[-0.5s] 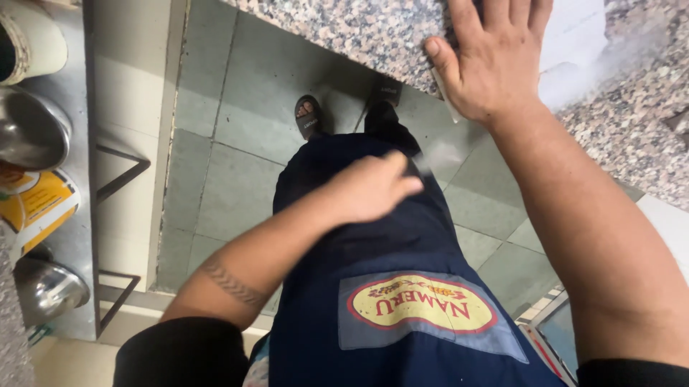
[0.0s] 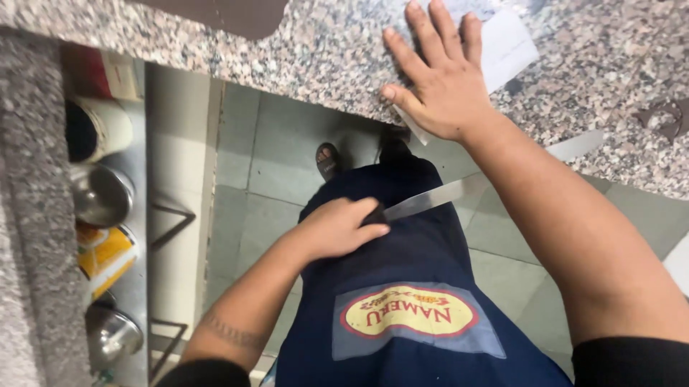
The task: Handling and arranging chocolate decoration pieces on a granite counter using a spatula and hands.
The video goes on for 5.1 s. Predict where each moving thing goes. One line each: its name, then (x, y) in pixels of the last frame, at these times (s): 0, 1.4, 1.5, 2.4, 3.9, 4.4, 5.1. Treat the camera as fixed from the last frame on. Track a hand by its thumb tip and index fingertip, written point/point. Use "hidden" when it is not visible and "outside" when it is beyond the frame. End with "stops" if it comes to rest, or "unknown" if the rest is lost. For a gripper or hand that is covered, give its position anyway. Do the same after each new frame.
long metal spatula with black handle: (463, 188) (396, 112) (396, 112) (419, 137) (411, 143) (414, 147) (420, 144)
long curved white paper strip: hidden (550, 114) (579, 101) (570, 92) stops
left hand: (386, 233)/(369, 221) (335, 205)/(323, 201) (336, 203)/(325, 202) (355, 214)/(339, 221) (352, 214)/(344, 222) (356, 218)/(347, 225) (358, 215)/(350, 220)
right hand: (388, 88)/(391, 35) (529, 154)/(545, 131) (546, 147)/(567, 120) (465, 137)/(475, 111) (456, 82)/(458, 58) (409, 70)/(414, 15) (409, 69)/(420, 13)

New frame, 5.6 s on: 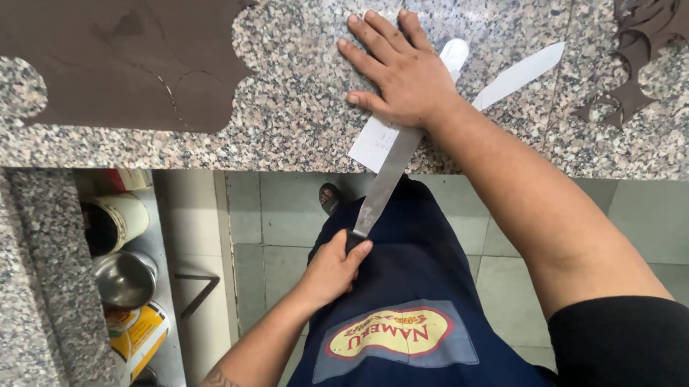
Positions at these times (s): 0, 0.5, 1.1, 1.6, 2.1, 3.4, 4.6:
long metal spatula with black handle: (401, 153) (439, 117) (423, 115) (401, 78) (396, 63) (379, 85) (346, 115)
folded white paper with handwriting: (377, 138) (377, 138) (377, 138) (377, 138) (377, 138) (403, 88) (409, 65)
long curved white paper strip: (519, 75) (519, 75) (519, 75) (549, 88) hidden (543, 100) (543, 100)
small white paper scrap: hidden hidden hidden hidden (498, 95) (508, 76) (508, 76)
left hand: (370, 243)/(361, 251) (413, 206)/(405, 213) (388, 216)/(378, 220) (353, 167)/(336, 129) (349, 149)/(336, 105) (316, 184)/(314, 165) (283, 218)/(286, 204)
right hand: (349, 98)/(344, 42) (350, 94)/(344, 39) outside (460, 134)/(455, 103) (483, 111)/(491, 84) (434, 126)/(433, 97) (448, 83)/(451, 57)

